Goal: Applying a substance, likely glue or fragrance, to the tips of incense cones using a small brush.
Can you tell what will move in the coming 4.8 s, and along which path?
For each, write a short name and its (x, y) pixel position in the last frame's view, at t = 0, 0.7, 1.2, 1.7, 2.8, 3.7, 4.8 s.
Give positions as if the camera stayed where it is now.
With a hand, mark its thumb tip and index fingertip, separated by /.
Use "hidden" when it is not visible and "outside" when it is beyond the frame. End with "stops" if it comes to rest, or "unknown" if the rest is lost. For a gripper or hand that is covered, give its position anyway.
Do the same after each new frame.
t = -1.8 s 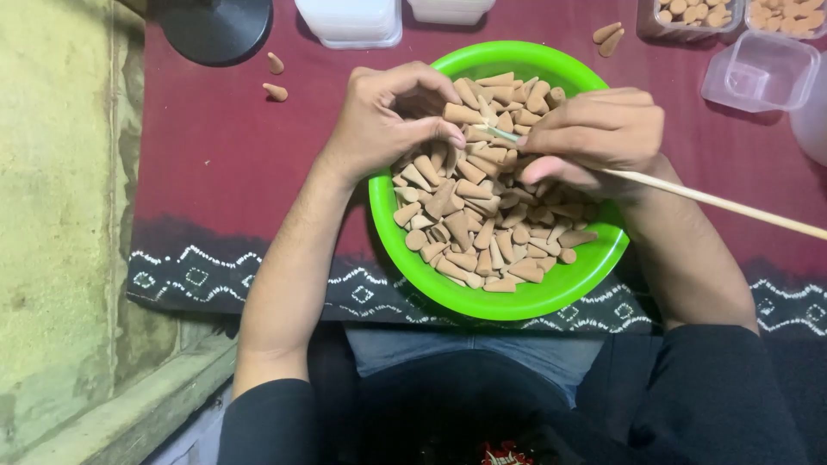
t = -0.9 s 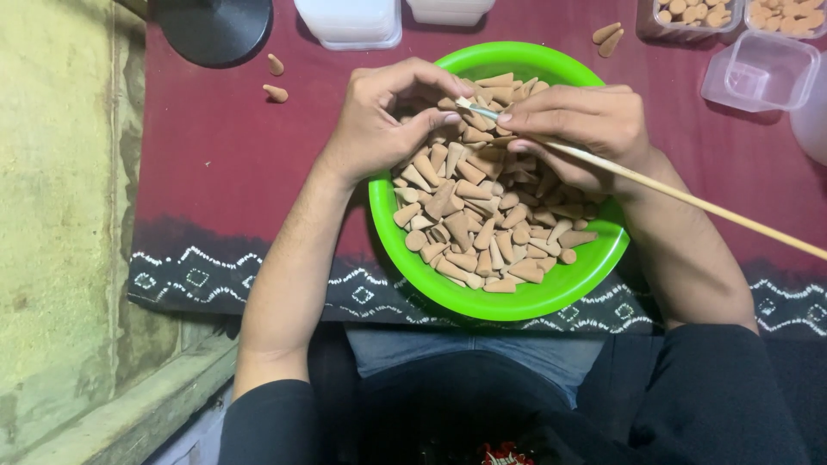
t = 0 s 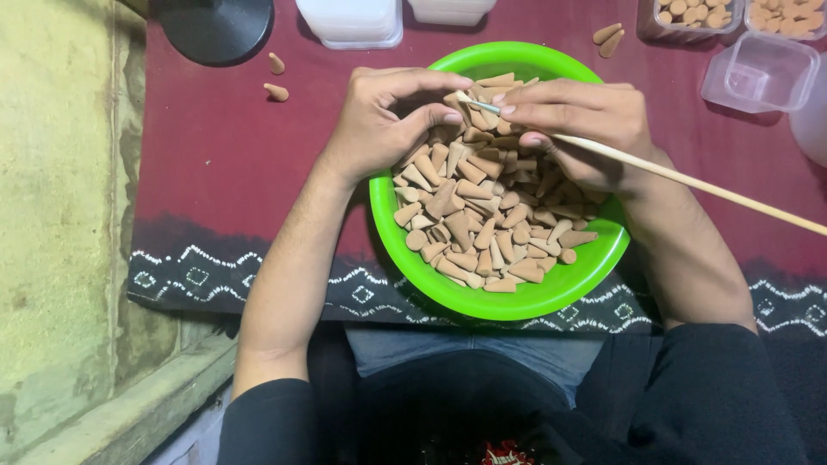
tan incense cone: (456, 102) (459, 108) (459, 108) (461, 111) (460, 101) (464, 98) (463, 124)
left hand: (459, 109)/(467, 84) (460, 111)/(469, 89) (459, 107)/(471, 90) (463, 108)/(475, 90) (451, 100)/(470, 75) (463, 107)/(474, 69) (472, 128)/(466, 130)
right hand: (525, 138)/(505, 119) (530, 142)/(506, 153) (539, 151)/(511, 157) (526, 156)/(510, 154) (537, 138)/(508, 144) (563, 134)/(526, 140) (539, 155)/(512, 157)

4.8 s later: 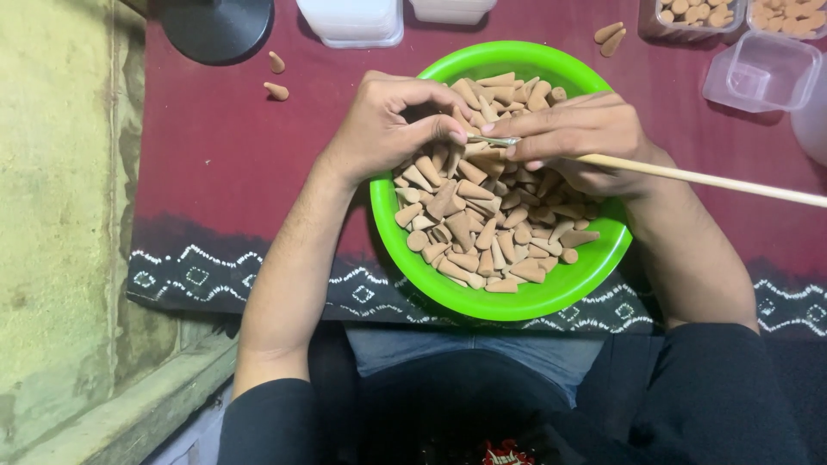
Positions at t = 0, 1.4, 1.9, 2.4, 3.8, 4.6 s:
long wooden paintbrush: (649, 169) (642, 182) (641, 188) (642, 173) (644, 186) (660, 173)
tan incense cone: (464, 124) (462, 113) (460, 118) (457, 120) hidden (274, 74)
left hand: (473, 127)/(467, 129) (464, 117)/(477, 98) (464, 115)/(476, 103) (464, 104)/(470, 80) (244, 15)/(244, 29) (436, 127)/(435, 128)
right hand: (540, 155)/(513, 156) (551, 153)/(503, 145) (557, 170)/(510, 161) (529, 161)/(511, 151) (516, 157)/(510, 143) (543, 107)/(543, 100)

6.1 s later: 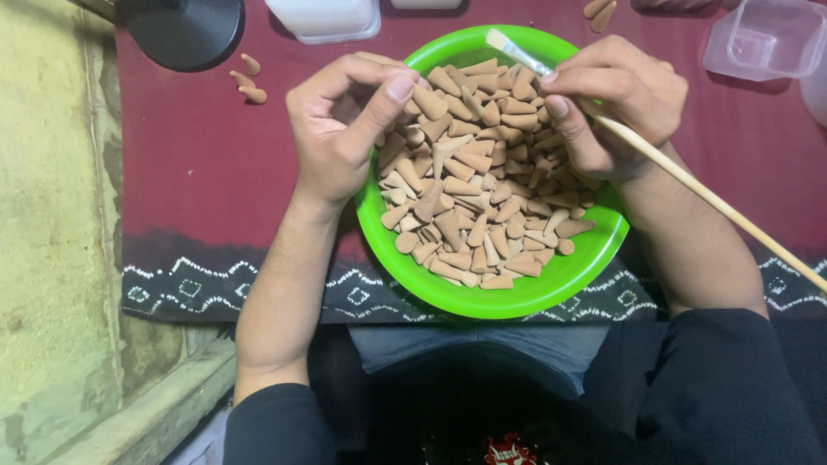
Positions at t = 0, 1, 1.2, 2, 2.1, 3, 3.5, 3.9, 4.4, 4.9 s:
long wooden paintbrush: (654, 154) (610, 153) (606, 155) (611, 161) (621, 159) (627, 143) (628, 147) (629, 145) (626, 141) (628, 138)
tan incense cone: (403, 98) (414, 58) (422, 70) (427, 90) (427, 85) (434, 93) (434, 95) (433, 93) (437, 91) (440, 105)
left hand: (405, 82)/(407, 81) (420, 74)/(414, 28) (429, 86)/(424, 41) (424, 84)/(431, 49) (424, 84)/(434, 51) (444, 106)/(440, 64) (444, 108)/(441, 71) (442, 107)/(441, 66) (440, 99)/(443, 64) (451, 122)/(448, 83)
right hand: (552, 92)/(548, 83) (552, 101)/(558, 75) (523, 108)/(528, 95) (508, 129)/(499, 109) (518, 134)/(506, 130) (569, 125)/(530, 103) (553, 143)/(522, 134) (578, 139)/(539, 117) (570, 142)/(531, 127) (595, 146)/(546, 118)

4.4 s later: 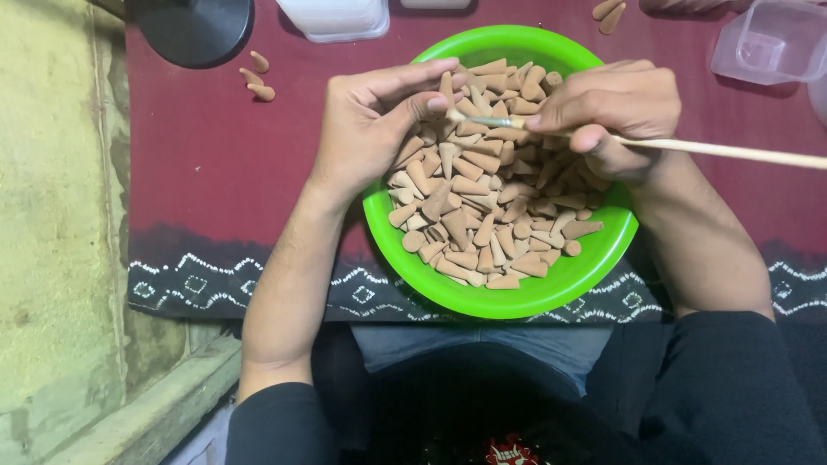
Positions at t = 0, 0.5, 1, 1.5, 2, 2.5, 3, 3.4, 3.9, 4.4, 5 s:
tan incense cone: (447, 90) (450, 104) (448, 108) (447, 110) (449, 103) (449, 97) stops
left hand: (450, 98)/(453, 63) (461, 121)/(459, 82) (464, 124)/(454, 103) (466, 128)/(450, 104) (463, 121)/(450, 97) (458, 116)/(452, 74) (459, 118)/(450, 79) (459, 116)/(452, 81) (459, 111)/(454, 82) (453, 104)/(462, 78) (447, 97)/(468, 59)
right hand: (580, 142)/(540, 127) (605, 146)/(556, 118) (597, 152)/(545, 138) (607, 144)/(547, 124) (595, 154)/(541, 139) (608, 144)/(558, 120) (608, 154)/(546, 138) (618, 155)/(555, 121) (608, 155)/(548, 139) (603, 147)/(554, 116) (593, 146)/(551, 119)

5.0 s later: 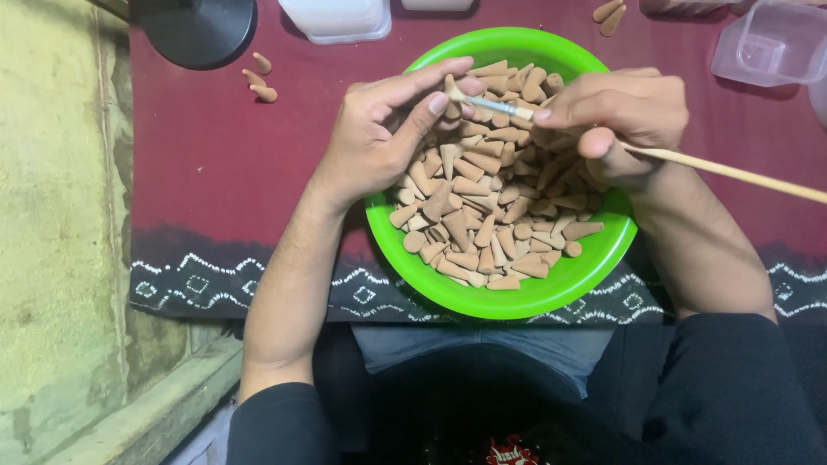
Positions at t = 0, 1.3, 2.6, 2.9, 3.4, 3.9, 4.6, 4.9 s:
long wooden paintbrush: (638, 150) (645, 169) (640, 165) (641, 163) (645, 160) (651, 162) (646, 150) (642, 152)
tan incense cone: (451, 97) (456, 106) (453, 110) (454, 115) (448, 113) stops
left hand: (448, 99)/(469, 62) (449, 102)/(471, 74) (461, 119)/(463, 99) (461, 125)/(462, 103) (467, 128)/(458, 112) (466, 130)/(457, 112) (467, 127)/(462, 105) (464, 123)/(462, 96)
right hand: (592, 148)/(550, 121) (592, 171)/(542, 144) (593, 173)/(556, 132) (591, 170)/(552, 134) (609, 157)/(564, 130) (596, 165)/(546, 151) (587, 156)/(562, 117) (576, 157)/(550, 124)

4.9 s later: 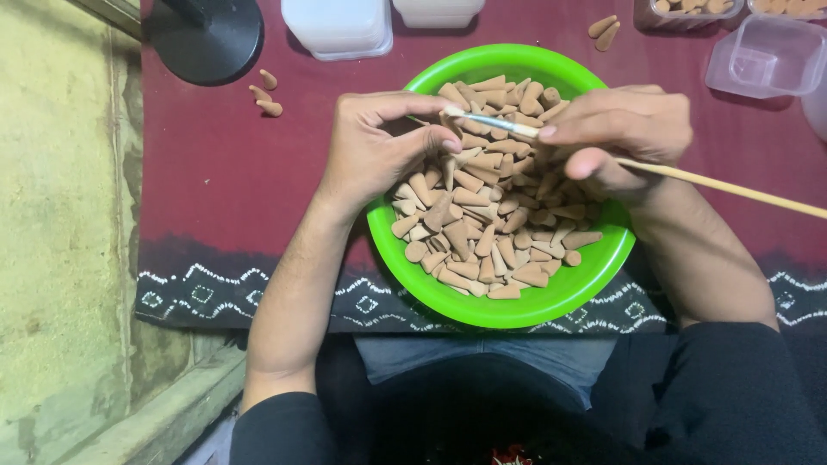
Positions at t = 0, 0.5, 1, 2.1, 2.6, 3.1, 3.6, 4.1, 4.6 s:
long wooden paintbrush: (636, 164) (645, 160) (649, 159) (652, 168) (664, 138) (673, 139) (654, 170) stops
tan incense cone: (448, 124) (451, 119) (457, 118) (455, 122) (451, 106) (447, 92) (448, 99) (452, 106) (454, 107)
left hand: (463, 136)/(461, 111) (456, 124)/(460, 98) (455, 125)/(462, 87) (453, 114)/(463, 89) (460, 117)/(463, 85) (436, 107)/(455, 64) (444, 98)/(454, 77) (444, 104)/(458, 80) (455, 107)/(463, 86)
right hand: (571, 169)/(547, 138) (601, 163)/(563, 142) (599, 157)/(554, 150) (570, 173)/(536, 157) (639, 115)/(589, 107) (620, 101)/(575, 104) (535, 139)/(537, 127) (566, 130)/(533, 121) (584, 148)/(543, 143)

